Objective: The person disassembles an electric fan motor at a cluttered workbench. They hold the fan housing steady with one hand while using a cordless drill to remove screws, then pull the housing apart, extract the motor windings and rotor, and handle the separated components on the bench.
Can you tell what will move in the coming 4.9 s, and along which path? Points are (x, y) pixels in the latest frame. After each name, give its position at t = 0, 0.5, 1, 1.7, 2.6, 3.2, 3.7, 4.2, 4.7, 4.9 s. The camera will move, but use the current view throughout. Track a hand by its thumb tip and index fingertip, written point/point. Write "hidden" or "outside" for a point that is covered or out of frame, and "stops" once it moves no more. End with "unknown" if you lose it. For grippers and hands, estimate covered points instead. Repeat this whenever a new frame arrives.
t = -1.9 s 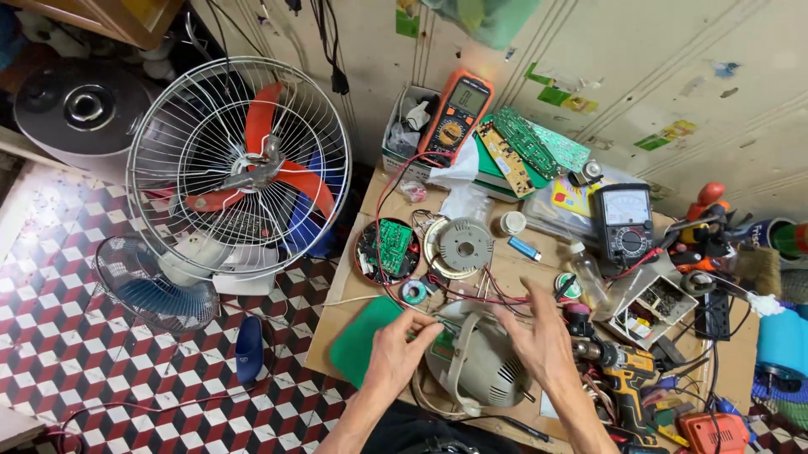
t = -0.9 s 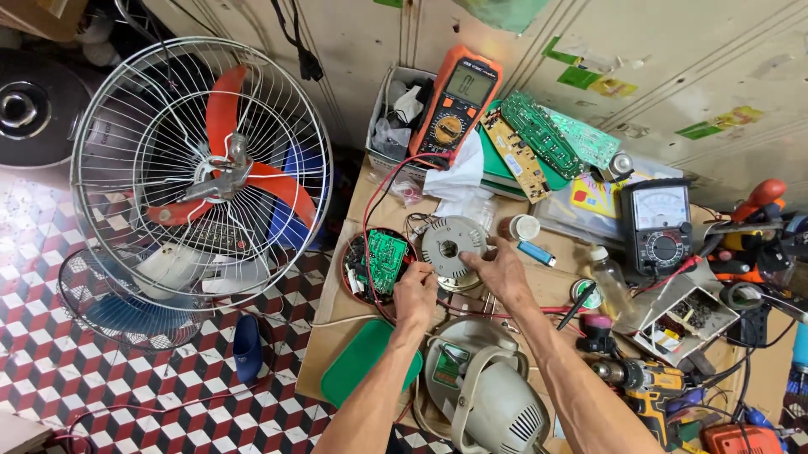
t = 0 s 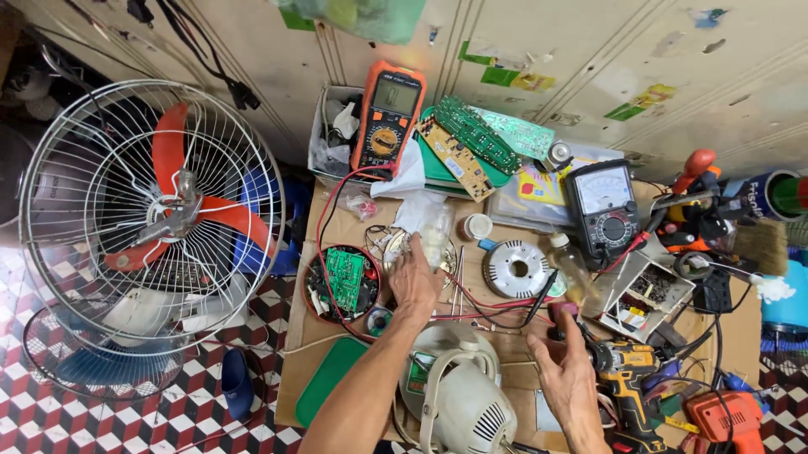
beige fan body with motor: (447, 376) (447, 376) (447, 376) (439, 365) (432, 358) (440, 365) stops
beige vented dome motor cover: (475, 414) (475, 414) (475, 414) (458, 418) (467, 425) (510, 425) (516, 435) (517, 440) outside outside
small clear bottle with yellow cap: (432, 245) (443, 239) (456, 232) stops
left hand: (443, 271)/(413, 233) (479, 207)/(481, 187) (403, 389)/(387, 363) (432, 424)/(419, 400) (418, 417)/(417, 402) (422, 418)/(418, 410) (424, 418)/(422, 420) (421, 416)/(412, 399) (411, 409)/(417, 409) (416, 413)/(421, 412)
right hand: (532, 338)/(566, 308) (566, 403)/(590, 378) outside/(534, 399) outside/(490, 403) outside/(498, 408) outside/(542, 401) outside/(542, 403) outside/(552, 391) (496, 445)/(495, 390) (505, 437)/(502, 384)

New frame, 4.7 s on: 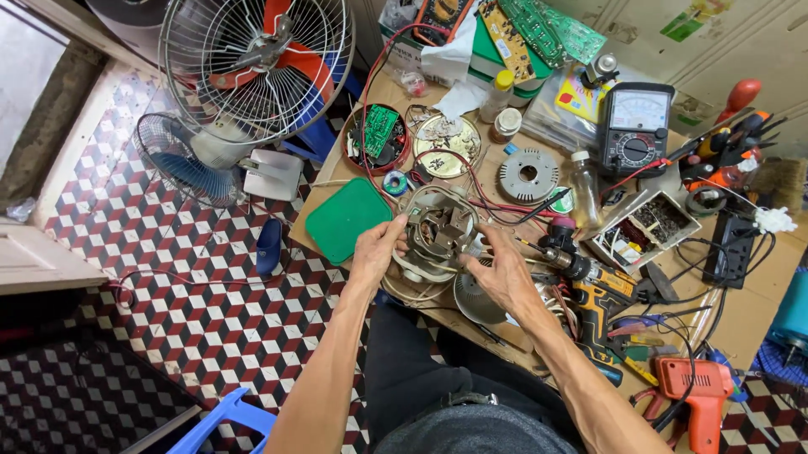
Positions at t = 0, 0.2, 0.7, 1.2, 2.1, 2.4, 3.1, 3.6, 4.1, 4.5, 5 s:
yellow and black cordless drill: (601, 282) (601, 282) (601, 282) (601, 287) (627, 296) (596, 278) (538, 282) (531, 281) (531, 275) stops
left hand: (402, 217)/(407, 233) (404, 220)/(410, 235) (419, 249)/(395, 244) (432, 251)/(413, 220) (438, 245)/(413, 217) (438, 250)/(418, 220) (434, 249)/(413, 221) (436, 252)/(408, 222) (439, 252)/(409, 221) (437, 251)/(407, 222) (436, 250)/(415, 217)
right hand: (462, 261)/(478, 226) (472, 253)/(486, 221) (683, 353)/(667, 356) (575, 316)/(603, 311) (599, 321)/(613, 288) (564, 299)/(566, 278) (518, 302)/(522, 290) (520, 305)/(522, 286) (511, 298)/(519, 301) (510, 298)/(519, 303) (514, 298)/(523, 297)

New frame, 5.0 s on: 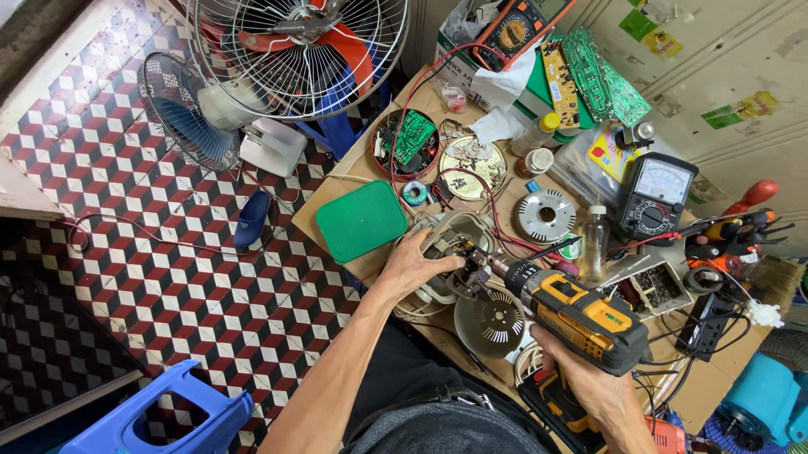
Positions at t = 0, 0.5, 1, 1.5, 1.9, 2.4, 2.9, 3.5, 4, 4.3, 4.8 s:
yellow and black cordless drill: (578, 317) (581, 316) (594, 332) (560, 338) (559, 337) (556, 337) (545, 338) (548, 339) (547, 343) (545, 344) (541, 352)
left hand: (463, 266)/(442, 226) (461, 268)/(433, 226) (450, 249)/(432, 231) (450, 246)/(445, 240) (449, 246)/(445, 238) (450, 246)/(443, 235) (451, 247)/(437, 234) (452, 246)/(439, 234) (452, 245)/(441, 233) (452, 245)/(439, 232) (469, 258)/(439, 230)
right hand: (537, 332)/(544, 333) (535, 332)/(543, 333) (547, 344)/(551, 333) (527, 361)/(530, 345) (524, 356)/(528, 349) (522, 356)/(524, 350) (514, 359)/(518, 341) (511, 359)/(512, 341) (511, 361)/(512, 346) (510, 363)/(513, 350) (509, 375)/(513, 350)

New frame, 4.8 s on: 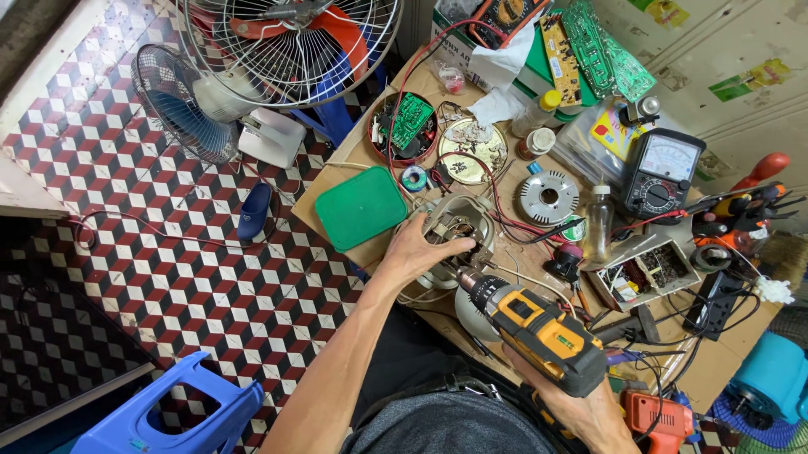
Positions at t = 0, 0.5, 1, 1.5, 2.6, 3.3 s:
yellow and black cordless drill: (543, 335) (578, 340) (593, 332) (576, 319) (585, 311) (582, 311)
right hand: (511, 359)/(514, 335) (550, 363)/(555, 338) (560, 353)/(559, 345) (550, 347)/(542, 336) (551, 335)/(548, 339) (547, 333)/(536, 340)

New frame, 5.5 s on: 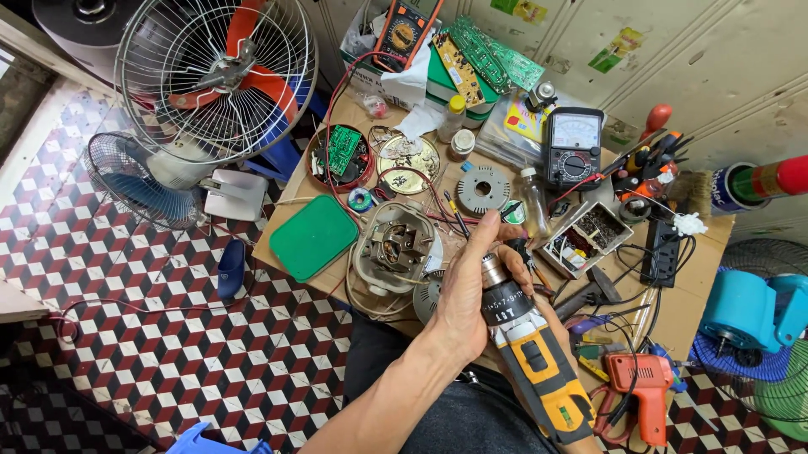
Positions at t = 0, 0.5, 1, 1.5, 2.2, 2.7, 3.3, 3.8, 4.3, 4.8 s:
yellow and black cordless drill: (535, 359) (529, 359) (522, 364) (508, 351) (578, 373) (543, 394) (542, 360) (528, 374) (532, 368) (531, 364)
left hand: (489, 216)/(518, 235) (491, 245)/(516, 249) (519, 279)/(524, 278) (494, 264)/(505, 278) (484, 333)/(510, 300) (472, 383)/(488, 347) (465, 349)/(477, 316) (464, 381)/(482, 343) (469, 368)/(482, 330) (473, 328)/(477, 308)

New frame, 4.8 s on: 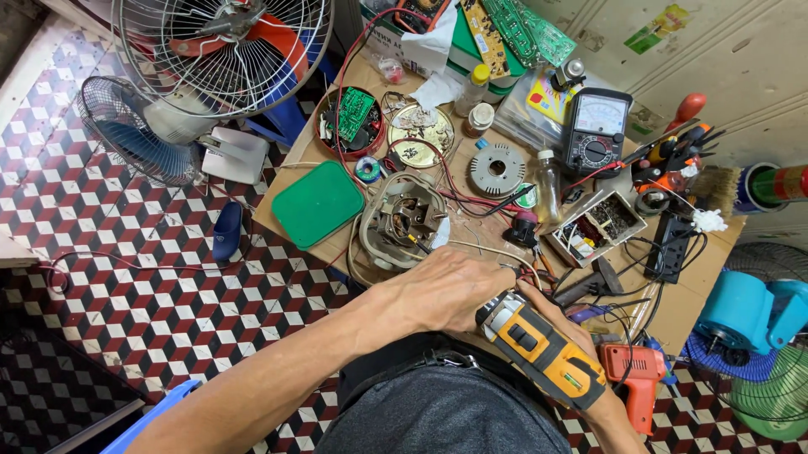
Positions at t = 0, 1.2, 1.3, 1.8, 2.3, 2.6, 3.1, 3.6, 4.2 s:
beige fan body with motor: (403, 222) (403, 222) (403, 222) (403, 222) (403, 222) (416, 213) stops
yellow and black cordless drill: (540, 347) (523, 358) (521, 357) (568, 342) (532, 306) (530, 302) (527, 301) (517, 302) (531, 293)
left hand: (484, 307)/(491, 287) (465, 337)/(484, 312) (467, 338)/(482, 311) (390, 251)/(377, 230) (393, 257)/(382, 250) (407, 235)/(381, 239) (383, 264)/(356, 261) (416, 241)/(380, 221) (412, 237)/(385, 218)
right hand: (518, 346)/(523, 291) (497, 357)/(511, 299) (498, 357)/(509, 299) (531, 356)/(548, 306) (508, 329)/(511, 305) (507, 327)/(508, 303) (503, 325)/(503, 307) (499, 329)/(498, 312) (504, 317)/(508, 299)

